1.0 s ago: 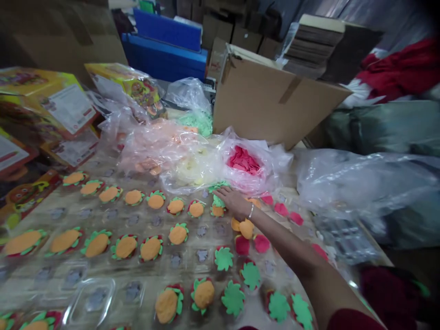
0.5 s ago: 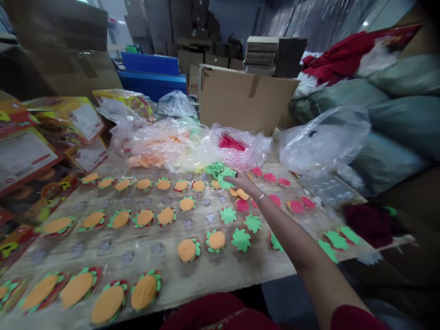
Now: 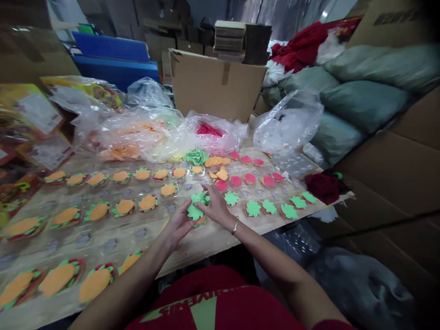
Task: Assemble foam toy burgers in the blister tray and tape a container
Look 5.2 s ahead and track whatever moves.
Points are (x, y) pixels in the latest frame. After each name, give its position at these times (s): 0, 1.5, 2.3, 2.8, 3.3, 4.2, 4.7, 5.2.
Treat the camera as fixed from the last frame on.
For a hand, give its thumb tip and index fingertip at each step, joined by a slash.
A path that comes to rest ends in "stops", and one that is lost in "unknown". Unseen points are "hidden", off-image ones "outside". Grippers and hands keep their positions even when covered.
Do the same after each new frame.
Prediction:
green foam lettuce piece: (198, 202) (201, 182) (200, 175) (200, 171) (198, 187) (200, 197) stops
orange foam disc: hidden (222, 171) (232, 193) stops
orange foam disc: (213, 175) (213, 175) (218, 175) (208, 168) (209, 188) (208, 196) (208, 202) (204, 198)
orange foam disc: hidden (225, 168) (225, 168) (225, 168) (227, 169) (221, 210) (224, 203) (223, 211)
left hand: (194, 199)/(197, 196) (205, 174)/(205, 175) (219, 175)/(215, 177) (207, 164)/(206, 164) (208, 180)/(207, 181) (211, 188)/(210, 188) (208, 195)/(208, 196) (209, 189)/(206, 190)
right hand: (197, 204)/(201, 189) (224, 171)/(223, 171) (234, 188)/(232, 186) (232, 175)/(231, 175) (229, 167)/(227, 166) (224, 207)/(221, 201) (224, 191)/(221, 191) (225, 207)/(226, 205)

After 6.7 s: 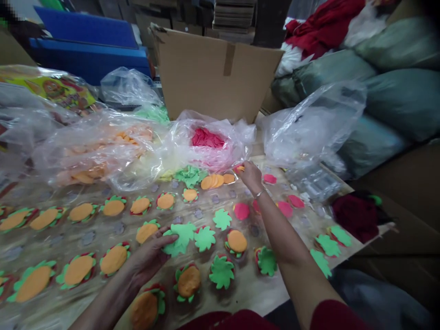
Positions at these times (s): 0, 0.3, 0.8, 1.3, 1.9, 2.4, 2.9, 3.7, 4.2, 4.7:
green foam lettuce piece: (180, 237) (190, 234) (203, 222) (204, 233) (244, 246) (241, 209) stops
green foam lettuce piece: hidden hidden hidden hidden (173, 265) (218, 237) (221, 227) (260, 202) stops
orange foam disc: (239, 169) (247, 175) (239, 183) (244, 179) stops
left hand: (180, 238)/(180, 226) (188, 233)/(188, 224) (204, 224)/(204, 210) (202, 236)/(203, 218) (177, 256)/(182, 241) (221, 231)/(224, 222) (221, 215)/(226, 215) (234, 225)/(229, 212) (194, 202)/(194, 201) (189, 174)/(188, 174)
right hand: (242, 172)/(241, 169) (248, 175)/(249, 173) (232, 186)/(233, 184) (208, 232)/(211, 225) (247, 244)/(244, 236) (245, 209)/(241, 204) (242, 209)/(241, 205) (262, 200)/(261, 194) (260, 199)/(257, 195) (223, 193)/(221, 195)

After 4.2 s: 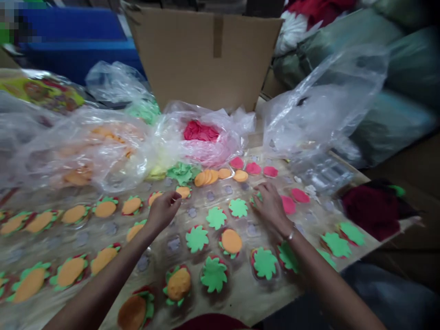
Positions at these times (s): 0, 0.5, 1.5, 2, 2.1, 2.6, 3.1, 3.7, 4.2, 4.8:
green foam lettuce piece: hidden hidden (217, 197) (287, 196) (286, 196) (286, 201) stops
green foam lettuce piece: hidden hidden (212, 213) (224, 212) (224, 212) (246, 211) (294, 193) (298, 189) (299, 192) (299, 192)
green foam lettuce piece: hidden hidden hidden hidden hidden hidden (239, 219) (236, 218) (245, 206) (268, 165)
left hand: (183, 201)/(183, 200) (179, 172)/(177, 172) (214, 204)/(213, 194) (227, 211)/(230, 202) (227, 211)/(230, 202) (248, 214)/(247, 198) (244, 216)/(243, 205) (236, 208)/(240, 204) (244, 213)/(237, 194) (229, 208)/(224, 199)
right hand: (256, 196)/(253, 191) (213, 191)/(212, 193) (222, 201)/(222, 199) (288, 201)/(286, 197) (288, 201)/(285, 195) (258, 211)/(258, 202) (301, 190)/(295, 189) (302, 189)/(301, 181) (248, 204)/(249, 202) (271, 165)/(270, 162)

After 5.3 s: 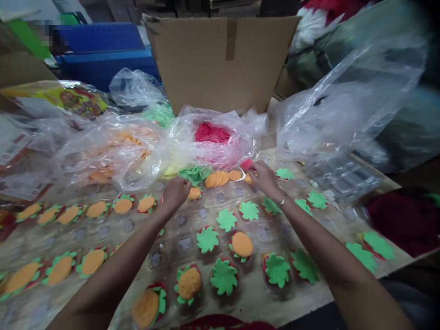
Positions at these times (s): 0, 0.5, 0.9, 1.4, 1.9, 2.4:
green foam lettuce piece: hidden (194, 173) (193, 176) (201, 195) (258, 175) (262, 165)
green foam lettuce piece: hidden hidden (181, 190) (198, 200) (209, 205) (211, 204)
right hand: (252, 172)/(249, 172) (201, 178)/(202, 179) (197, 174)/(200, 177) (207, 192)/(207, 189) (257, 173)/(256, 172) (266, 167)/(263, 162)

